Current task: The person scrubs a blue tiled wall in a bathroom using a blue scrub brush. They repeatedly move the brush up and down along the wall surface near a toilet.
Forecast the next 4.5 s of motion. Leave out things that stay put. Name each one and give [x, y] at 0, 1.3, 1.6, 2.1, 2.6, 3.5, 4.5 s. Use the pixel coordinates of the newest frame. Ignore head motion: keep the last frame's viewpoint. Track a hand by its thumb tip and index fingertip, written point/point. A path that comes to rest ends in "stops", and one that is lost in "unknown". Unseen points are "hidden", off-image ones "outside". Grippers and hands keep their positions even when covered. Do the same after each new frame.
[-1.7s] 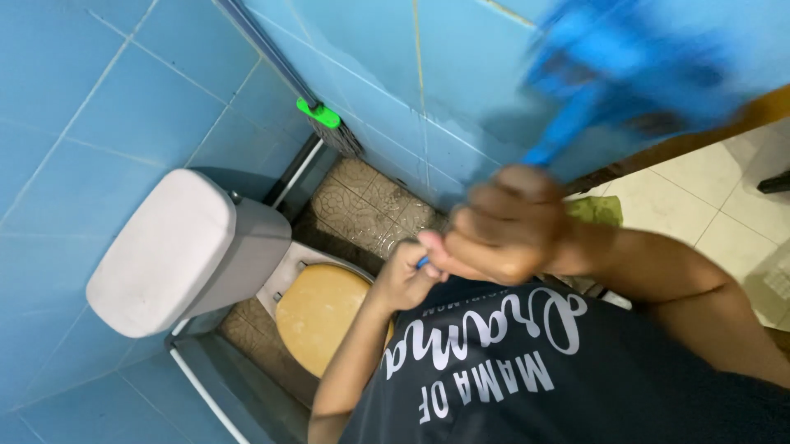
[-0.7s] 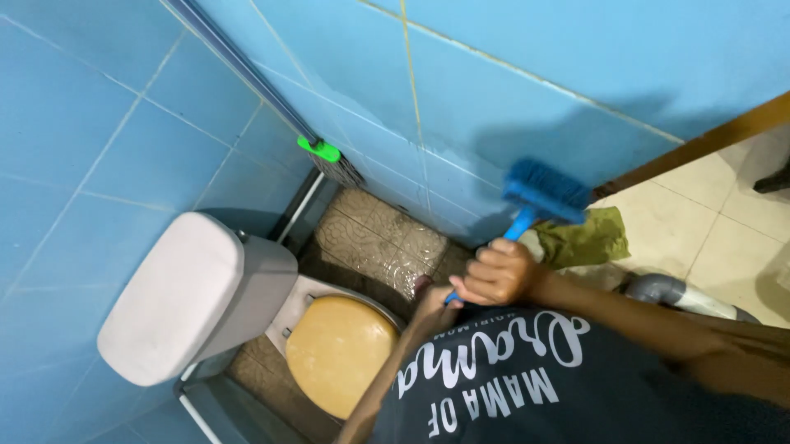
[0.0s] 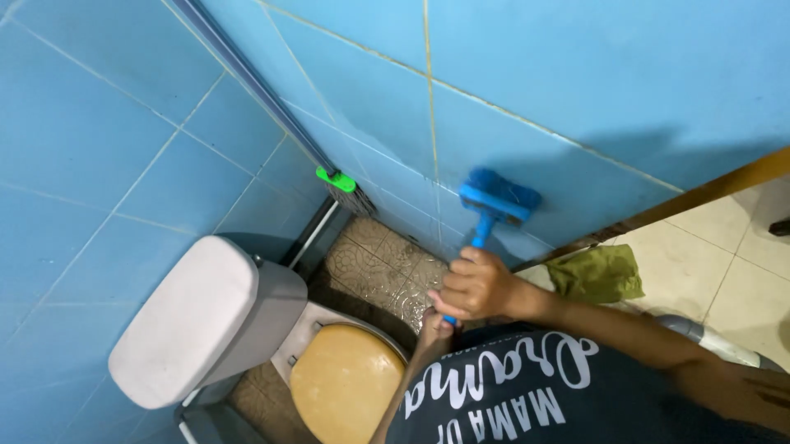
blue scrub brush: [485, 226] [457, 216] [452, 137] [431, 149] [445, 210] [474, 156] [546, 201]
left hand: [449, 324]/[465, 324] [427, 315]/[449, 325] [404, 272]/[420, 295] [399, 283]/[419, 302] [429, 315]/[447, 318] [420, 296]/[431, 316] [467, 297]/[470, 317]
right hand: [430, 291]/[455, 295] [416, 289]/[435, 288] [376, 246]/[412, 245] [372, 245]/[400, 246] [405, 277]/[425, 279] [399, 272]/[425, 263] [454, 269]/[485, 277]

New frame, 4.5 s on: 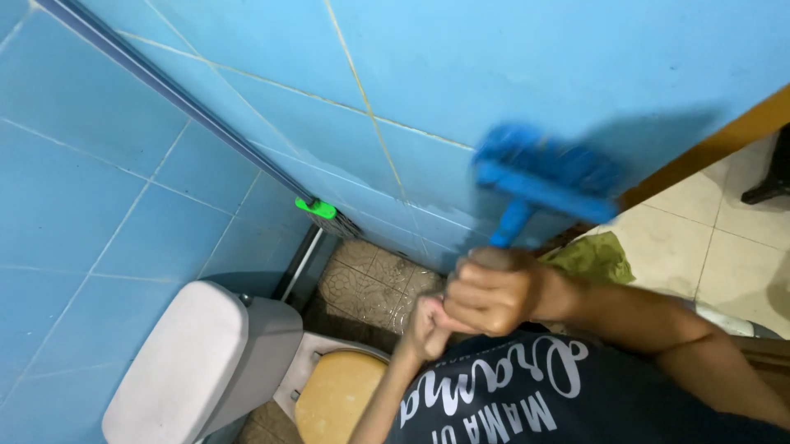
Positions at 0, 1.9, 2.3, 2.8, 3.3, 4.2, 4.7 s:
blue scrub brush: [515, 217] [416, 187] [412, 184] [435, 229] [427, 218] [527, 221] [524, 235]
left hand: [455, 319]/[462, 337] [401, 294]/[420, 302] [399, 308]/[423, 301] [422, 324]/[435, 315] [411, 321]/[435, 326] [450, 299]/[453, 315] [465, 309]/[463, 319]
right hand: [430, 300]/[463, 302] [370, 275]/[396, 275] [370, 278]/[395, 275] [392, 302]/[413, 297] [383, 294]/[407, 293] [436, 296]/[461, 291] [451, 301]/[474, 299]

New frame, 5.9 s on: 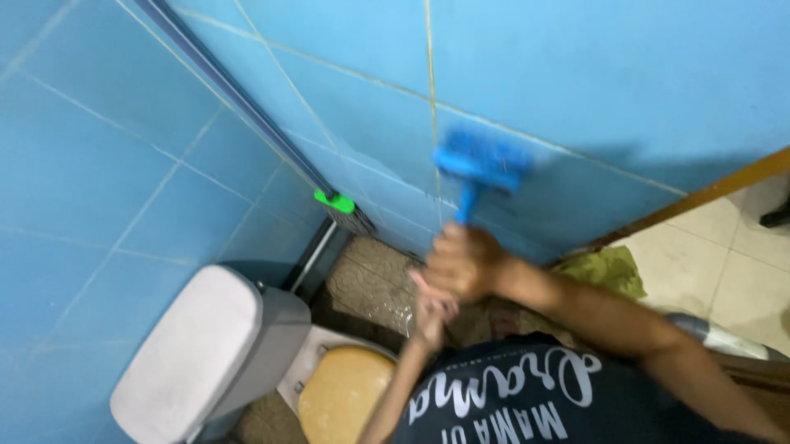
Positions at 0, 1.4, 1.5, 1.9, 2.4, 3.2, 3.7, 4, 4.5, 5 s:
blue scrub brush: [469, 197] [460, 142] [471, 141] [463, 200] [474, 234] [460, 131] [461, 209] [521, 157] [637, 178] [543, 242]
left hand: [434, 309]/[452, 304] [417, 292]/[441, 308] [424, 292]/[445, 302] [432, 314]/[446, 314] [454, 328]/[465, 323] [411, 281]/[436, 291] [433, 314]/[450, 329] [443, 292]/[473, 304] [495, 275]/[489, 285] [489, 313]/[486, 325]
right hand: [418, 276]/[433, 278] [397, 264]/[425, 259] [404, 265]/[434, 258] [410, 278]/[442, 281] [427, 296]/[448, 297] [388, 250]/[420, 248] [409, 280]/[429, 284] [435, 269]/[460, 266] [484, 274]/[510, 268] [486, 307]/[503, 304]

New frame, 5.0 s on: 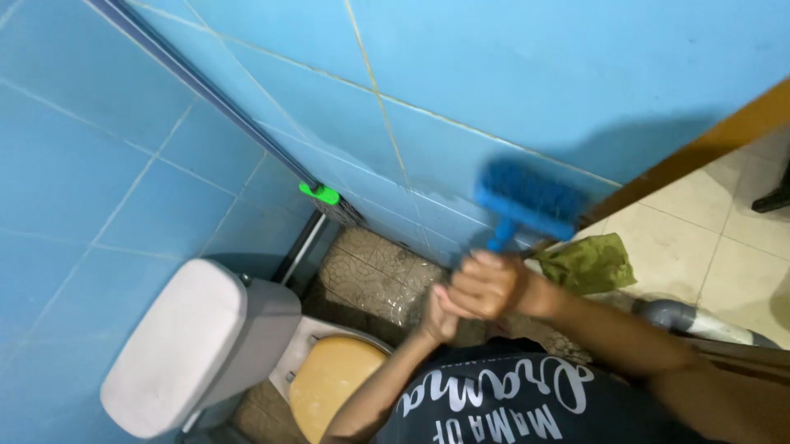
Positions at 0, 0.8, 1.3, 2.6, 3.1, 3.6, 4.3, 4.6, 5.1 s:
blue scrub brush: [505, 231] [561, 144] [488, 211] [329, 179] [320, 150] [419, 133] [452, 193] [489, 247] [495, 256]
left hand: [456, 302]/[455, 314] [486, 314]/[496, 292] [457, 330]/[484, 322] [336, 268]/[366, 277] [322, 257]/[359, 268] [386, 264]/[403, 271] [452, 329]/[445, 304] [492, 350]/[504, 350] [399, 321]/[415, 295]
right hand: [443, 297]/[461, 293] [491, 326]/[518, 309] [445, 314]/[469, 304] [277, 228]/[301, 230] [261, 212]/[289, 216] [337, 237]/[372, 240] [451, 288]/[475, 289] [473, 321]/[491, 321] [486, 316]/[499, 314]

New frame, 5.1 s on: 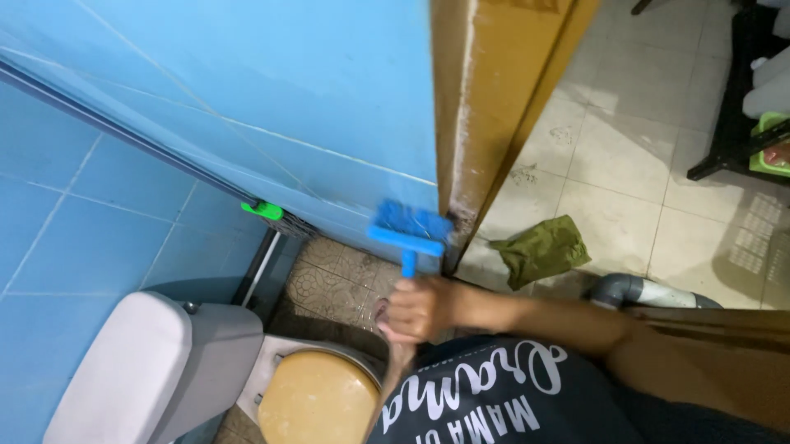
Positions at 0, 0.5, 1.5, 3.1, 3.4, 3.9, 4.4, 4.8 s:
blue scrub brush: [409, 261] [388, 222] [368, 214] [374, 244] [307, 187] [302, 204] [279, 211] [156, 122]
left hand: [331, 334]/[345, 307] [330, 343]/[336, 316] [369, 328]/[371, 298] [352, 315]/[352, 317] [304, 313]/[331, 294] [291, 303]/[321, 308] [286, 295]/[311, 305] [177, 245]/[229, 250]
right hand: [381, 326]/[400, 320] [342, 303]/[364, 297] [308, 314]/[342, 314] [322, 321]/[350, 317] [228, 297]/[275, 289] [236, 283]/[267, 278] [211, 276]/[237, 276] [88, 219]/[131, 216]

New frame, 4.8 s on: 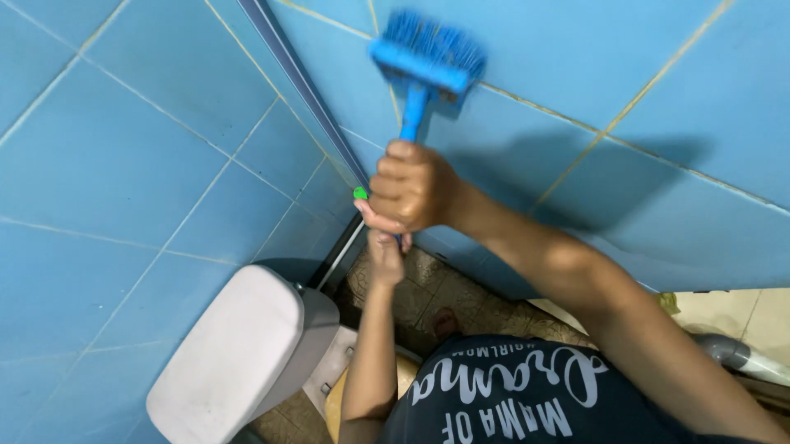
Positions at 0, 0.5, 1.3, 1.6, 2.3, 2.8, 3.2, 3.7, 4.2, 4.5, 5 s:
blue scrub brush: [416, 109] [526, 154] [561, 238] [570, 265] [629, 278] [611, 296] [604, 264] [605, 218] [541, 199] [498, 200] [422, 122]
left hand: [381, 240]/[413, 251] [435, 279]/[457, 293] [505, 321]/[503, 318] [528, 368]/[520, 334] [589, 385]/[588, 369] [563, 383]/[561, 371] [551, 351]/[546, 325] [533, 329]/[546, 323] [477, 305]/[496, 324] [459, 290]/[479, 300] [387, 252]/[415, 230]
right hand: [360, 206]/[392, 209] [446, 272]/[467, 257] [557, 328]/[564, 318] [572, 343]/[588, 352] [653, 381]/[668, 383] [626, 370]/[638, 377] [623, 349]/[630, 350] [579, 333]/[588, 323] [490, 292]/[509, 288] [453, 275]/[476, 274] [364, 206]/[394, 212]

